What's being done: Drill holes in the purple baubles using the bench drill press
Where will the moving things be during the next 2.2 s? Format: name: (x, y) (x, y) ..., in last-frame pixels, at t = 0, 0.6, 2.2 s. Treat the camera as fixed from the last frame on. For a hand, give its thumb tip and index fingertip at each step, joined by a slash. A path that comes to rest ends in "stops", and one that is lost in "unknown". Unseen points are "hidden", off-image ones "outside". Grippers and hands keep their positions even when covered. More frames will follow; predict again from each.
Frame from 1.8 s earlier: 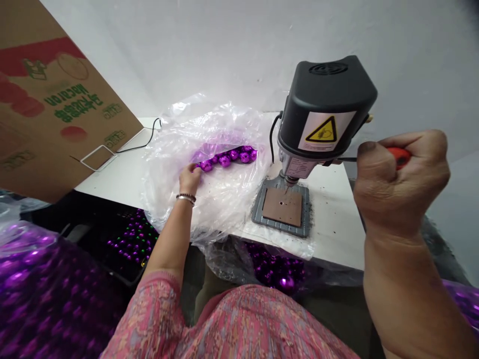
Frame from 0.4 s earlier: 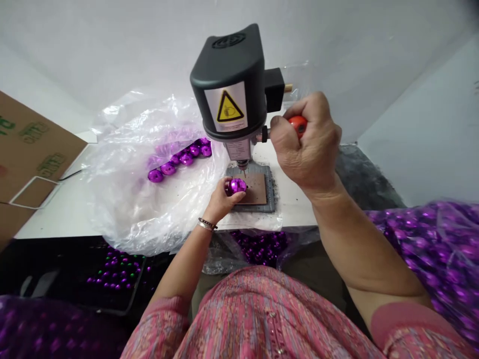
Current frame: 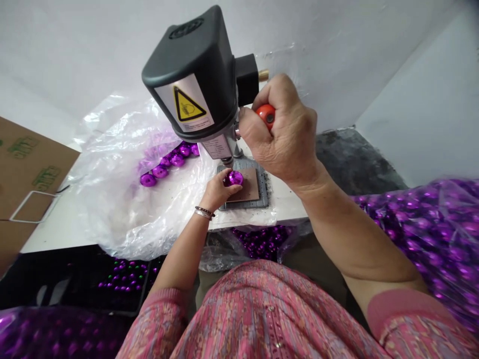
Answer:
drill press lever with red knob: (265, 116) (268, 137) (272, 114)
purple bauble: (234, 179) hidden (243, 229)
right hand: (239, 111)/(259, 115) (246, 130)/(258, 133) (246, 110)/(261, 116)

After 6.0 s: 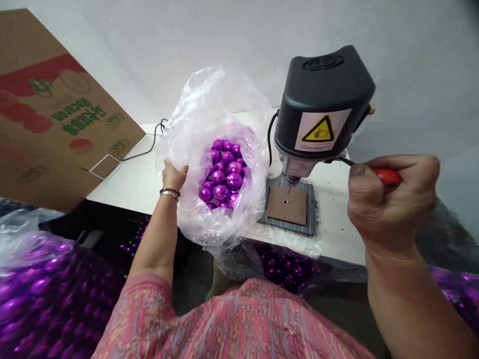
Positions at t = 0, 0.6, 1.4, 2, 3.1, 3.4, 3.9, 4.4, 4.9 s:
drill press lever with red knob: (385, 177) (387, 179) (389, 181) (384, 183) (406, 139) (410, 86) (408, 85) (411, 85) (393, 170)
purple bauble: hidden hidden hidden (195, 182) (263, 207) (274, 202) (277, 196) (285, 196) (287, 196)
right hand: (352, 168)/(367, 170) (352, 167)/(364, 170) (353, 170)/(365, 172) (349, 172)/(362, 175) (376, 130)/(383, 140) (396, 80)/(405, 100) (417, 71)/(404, 93) (414, 70)/(406, 92) (364, 154)/(377, 161)

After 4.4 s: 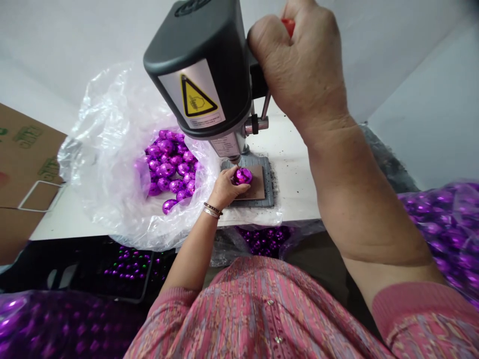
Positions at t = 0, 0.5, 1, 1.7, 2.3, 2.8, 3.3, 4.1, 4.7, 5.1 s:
drill press lever with red knob: (287, 28) (289, 132) (284, 161) (281, 172) (294, 112) (294, 117) (291, 117) (291, 35) (290, 43) (287, 147)
purple bauble: (242, 177) (244, 177) (244, 177) (244, 177) (245, 203) hidden hidden hidden hidden hidden
purple bauble: (191, 186) (191, 186) (191, 186) (191, 186) (191, 186) (195, 185) (194, 192) (234, 178) (244, 177) (244, 175)
left hand: (248, 185)/(242, 168) (250, 186)/(245, 169) (250, 186)/(245, 169) (250, 186)/(243, 168) (245, 214)/(247, 185) (199, 192)/(193, 180) (188, 196)/(197, 181) (239, 178)/(230, 170) (250, 183)/(239, 166) (250, 183)/(241, 166)
right hand: (284, 8)/(287, 39) (262, 122)/(278, 126) (266, 157)/(270, 154) (267, 166)/(268, 165) (267, 104)/(278, 112) (267, 116)/(276, 118) (262, 112)/(278, 117) (264, 29)/(287, 44) (259, 45)/(287, 57) (263, 141)/(276, 142)

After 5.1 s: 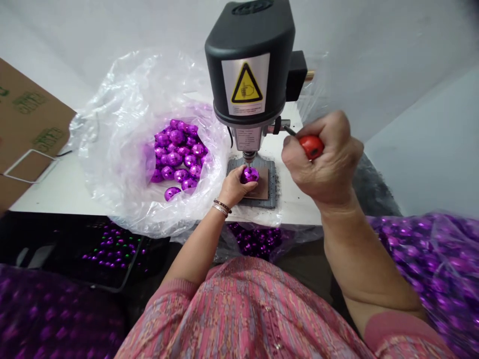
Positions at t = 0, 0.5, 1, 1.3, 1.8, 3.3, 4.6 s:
drill press lever with red knob: (311, 147) (301, 166) (295, 175) (320, 131) (319, 131) (329, 51) (301, 167)
purple bauble: (189, 185) (189, 185) (189, 185) (189, 185) (181, 180) (243, 176) (251, 176)
left hand: (255, 183)/(249, 165) (256, 183)/(249, 166) (256, 184)/(250, 167) (254, 191)/(250, 172) (190, 179)/(189, 177) (250, 181)/(244, 168) (252, 185)/(247, 166)
right hand: (290, 138)/(299, 141) (287, 160)/(290, 157) (285, 164)/(289, 165) (297, 131)/(303, 135) (295, 128)/(309, 131) (303, 43)/(329, 56) (285, 161)/(289, 156)

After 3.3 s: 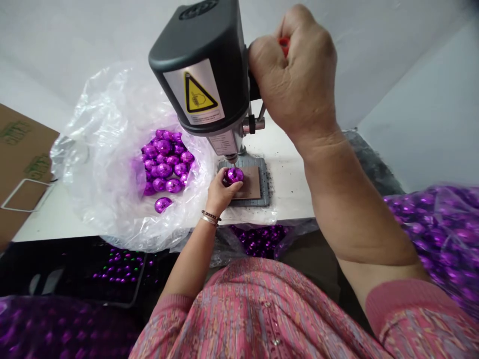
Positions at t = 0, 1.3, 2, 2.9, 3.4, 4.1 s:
drill press lever with red knob: (284, 45) (280, 165) (286, 128) (287, 120) (284, 102) (280, 104)
purple bauble: (163, 204) (163, 204) (163, 204) (167, 201) (219, 190) (231, 177)
left hand: (240, 182)/(233, 170) (244, 186)/(236, 168) (244, 185)/(237, 169) (173, 199)/(169, 198) (217, 188)/(218, 175) (239, 182)/(230, 169)
right hand: (258, 39)/(284, 51) (263, 161)/(267, 156) (263, 127)/(273, 134) (260, 121)/(275, 124) (260, 98)/(273, 110) (251, 95)/(273, 105)

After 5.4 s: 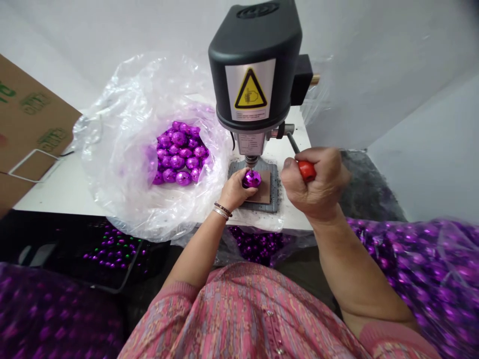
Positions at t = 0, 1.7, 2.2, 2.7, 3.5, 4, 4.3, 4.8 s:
drill press lever with red knob: (306, 171) (334, 126) (329, 128) (325, 128) (319, 143) (307, 171) (304, 175) (325, 136)
purple bauble: hidden (164, 179) (159, 166) (243, 178) (254, 179) (252, 180) (248, 181) (244, 182)
left hand: (255, 188)/(253, 170) (183, 173)/(184, 183) (176, 167)/(181, 168) (246, 185)/(243, 174) (255, 189)/(249, 167) (256, 189)/(251, 169) stops
right hand: (287, 162)/(293, 158) (301, 121)/(316, 127) (299, 121)/(311, 125) (301, 113)/(306, 122) (298, 132)/(303, 135) (287, 162)/(294, 160) (289, 168)/(292, 165) (302, 134)/(308, 137)

